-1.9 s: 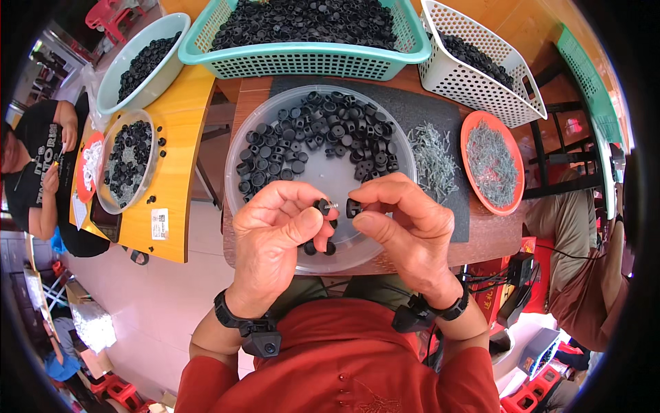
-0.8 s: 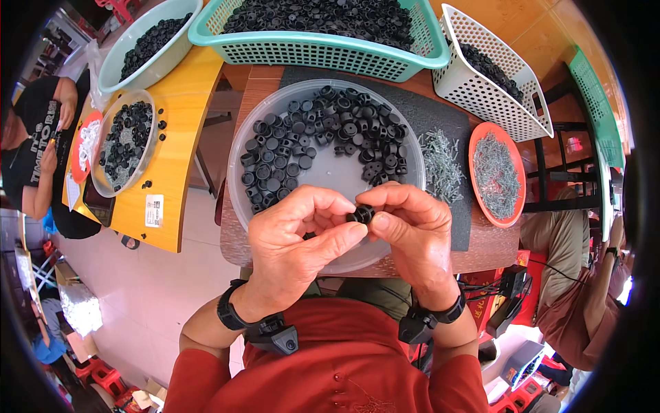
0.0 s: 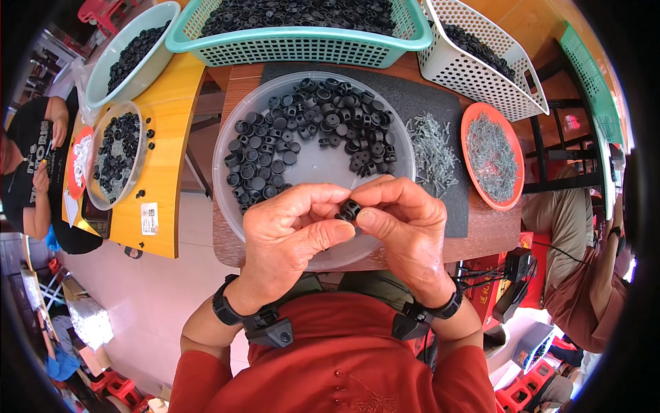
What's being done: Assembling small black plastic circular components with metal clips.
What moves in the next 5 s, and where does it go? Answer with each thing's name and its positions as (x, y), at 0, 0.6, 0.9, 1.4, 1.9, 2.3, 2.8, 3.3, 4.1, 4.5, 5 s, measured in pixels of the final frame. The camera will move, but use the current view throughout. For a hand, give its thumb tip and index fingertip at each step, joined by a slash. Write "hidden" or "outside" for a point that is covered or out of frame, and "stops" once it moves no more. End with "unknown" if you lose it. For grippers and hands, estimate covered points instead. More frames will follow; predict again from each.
black plastic housing: (351, 210) (347, 216) (347, 215) (342, 220) (352, 218) (467, 107) hidden hidden hidden hidden hidden
black plastic wheel: hidden hidden hidden hidden hidden hidden hidden (330, 190) (352, 239) (347, 239) (347, 240)
thin metal pin: hidden hidden hidden hidden hidden hidden hidden hidden (364, 240) (357, 240) (347, 231)
left hand: (347, 231)/(342, 194) (347, 235)/(342, 202) (354, 233)/(343, 206) (355, 238)/(326, 217) (343, 230)/(351, 199) (323, 197)/(326, 173) (320, 157)/(316, 143) (334, 198)/(330, 180) (347, 249)/(359, 229) (347, 254)/(346, 234) (346, 251)/(346, 236)
right hand: (358, 218)/(359, 199) (353, 221)/(355, 206) (355, 219)/(354, 206) (354, 226)/(353, 213) (357, 244)/(365, 209) (468, 118)/(477, 103) (479, 88)/(483, 75) (417, 196)/(428, 197) (380, 245)/(384, 237) (373, 248)/(378, 242) (363, 246)/(364, 239)

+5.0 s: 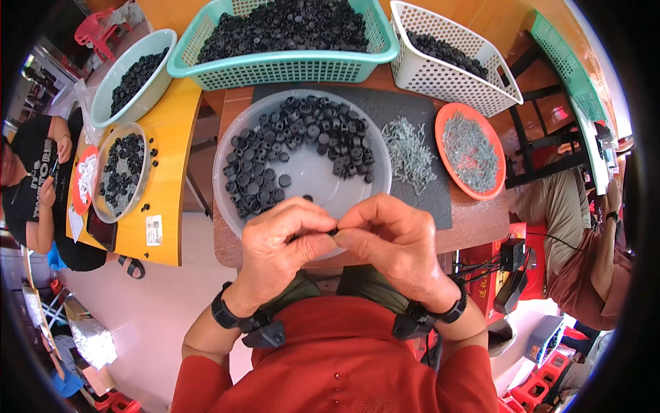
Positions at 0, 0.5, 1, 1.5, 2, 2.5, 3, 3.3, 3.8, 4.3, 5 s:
black plastic wheel: (332, 231) (313, 215) (309, 212) (306, 211) (310, 204) (304, 208) (305, 209) (320, 215) (320, 213) (321, 215) (326, 221)
thin metal pin: (332, 223) (323, 216) (318, 211) (314, 211) (318, 204) (312, 207) (315, 208) (328, 212) hidden hidden hidden
left hand: (333, 241)/(331, 227) (314, 225)/(311, 209) (309, 221)/(301, 203) (305, 218)/(299, 203) (313, 209)/(304, 195) (303, 215)/(297, 199) (301, 218)/(300, 199) (322, 228)/(313, 204) (325, 224)/(316, 206) (326, 225)/(318, 208) (331, 235)/(326, 207)
right hand: (347, 235)/(347, 229) (378, 164)/(381, 152) (372, 175)/(365, 161) (360, 195)/(358, 190) (334, 218)/(340, 201) (324, 219)/(332, 206) (334, 223)/(328, 197) (344, 219)/(338, 192) (342, 217)/(335, 194) (339, 219)/(335, 196) (340, 223)/(336, 210)

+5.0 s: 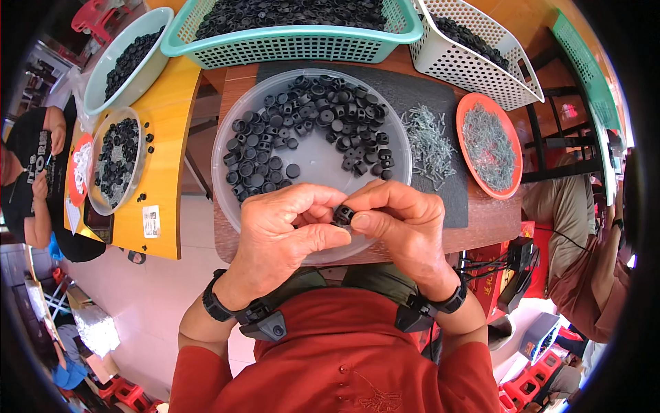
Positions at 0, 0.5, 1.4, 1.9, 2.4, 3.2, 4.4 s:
black plastic wheel: hidden hidden hidden hidden (351, 204) hidden (344, 218)
left hand: (344, 235)/(339, 204) (350, 231)/(339, 207) (350, 232)/(329, 214) (346, 229)/(333, 215) (340, 215)/(346, 195) (335, 196)/(338, 192) (340, 218)/(343, 203)
right hand: (354, 222)/(351, 209) (359, 217)/(353, 208) (356, 216)/(348, 210) (369, 203)/(368, 192) (505, 49)/(511, 39) (450, 195)/(446, 188) (367, 230)/(367, 212)

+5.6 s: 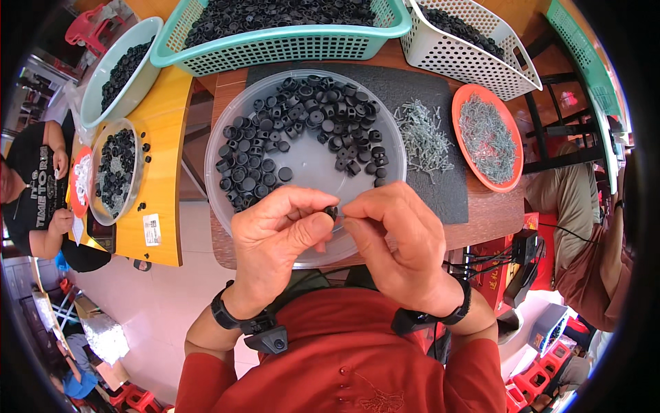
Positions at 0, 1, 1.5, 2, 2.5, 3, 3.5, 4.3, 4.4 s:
black plastic wheel: (330, 213) (317, 201) (315, 197) (317, 192) (313, 196) (329, 200) (328, 201) (335, 208) (335, 208)
thin metal pin: (340, 214) (330, 201) (328, 197) (325, 193) (325, 196) hidden hidden hidden hidden
black plastic housing: hidden hidden (359, 155) (334, 193) (339, 195) (346, 196) (341, 196) (342, 202) (343, 202)
left hand: (329, 219)/(332, 202) (319, 205)/(316, 192) (314, 201)/(315, 188) (315, 196)/(315, 181) (311, 202)/(310, 184) (332, 215)/(324, 191) (334, 212)/(323, 194) (340, 225)/(333, 187) (340, 226)/(334, 187)
right hand: (356, 223)/(358, 213) (373, 160)/(380, 147) (364, 165)/(371, 158) (344, 211)/(348, 188) (348, 210)/(347, 184) (353, 207)/(351, 175) (350, 207)/(347, 176) (352, 209)/(352, 189) (353, 209)/(352, 189)

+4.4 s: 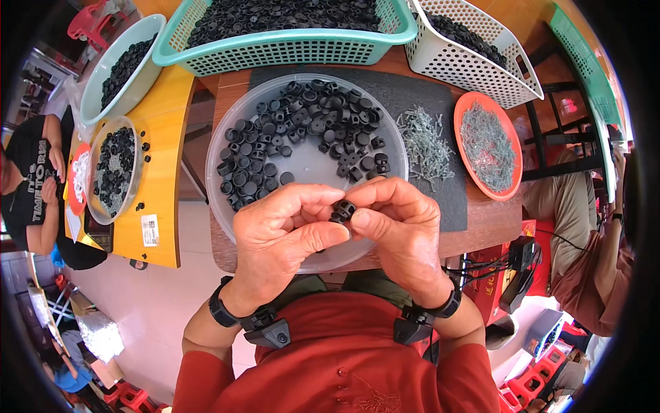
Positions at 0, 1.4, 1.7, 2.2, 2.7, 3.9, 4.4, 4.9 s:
black plastic wheel: (337, 216) (332, 218) (334, 223) (339, 213) (344, 219) (351, 206) hidden hidden
left hand: (341, 233)/(337, 195) (344, 228)/(333, 208) (348, 241)/(321, 214) (341, 224)/(329, 206) (338, 235)/(336, 207) (340, 230)/(341, 197) (300, 220)/(301, 199) (347, 192)/(352, 173)
right hand: (354, 216)/(355, 197) (345, 220)/(349, 208) (347, 226)/(350, 215) (332, 240)/(351, 207) (343, 228)/(360, 207) (342, 218)/(356, 194) (466, 69)/(469, 58) (437, 101)/(442, 85)

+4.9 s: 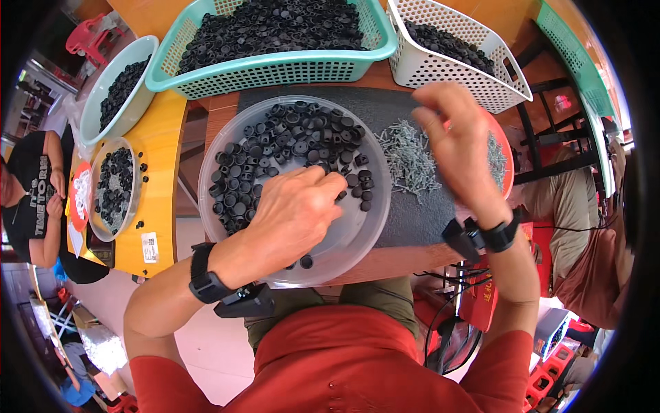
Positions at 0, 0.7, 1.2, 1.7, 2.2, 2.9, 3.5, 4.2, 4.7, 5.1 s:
black plastic wheel: (340, 195) (330, 209) (322, 220) (328, 212) (338, 205) (321, 220) (305, 233) (322, 234) (329, 231) (334, 233)
thin metal pin: hidden hidden hidden hidden hidden hidden hidden hidden (399, 206) (346, 236)
left hand: (335, 209)/(339, 190) (331, 216)/(325, 209) (315, 213)/(319, 209) (317, 203)/(319, 206) (331, 203)/(330, 201) (314, 238)/(310, 225) (300, 232)/(298, 222) (318, 234)/(318, 224) (327, 231)/(323, 223) (328, 235)/(333, 222)
right hand: (422, 114)/(426, 99) (392, 212)/(392, 201) (333, 233)/(334, 207) (337, 222)/(340, 205) (350, 216)/(359, 198) (326, 248)/(322, 230) (420, 205)/(428, 204) (427, 205)/(429, 203) (413, 204)/(410, 213) (362, 241)/(366, 238)

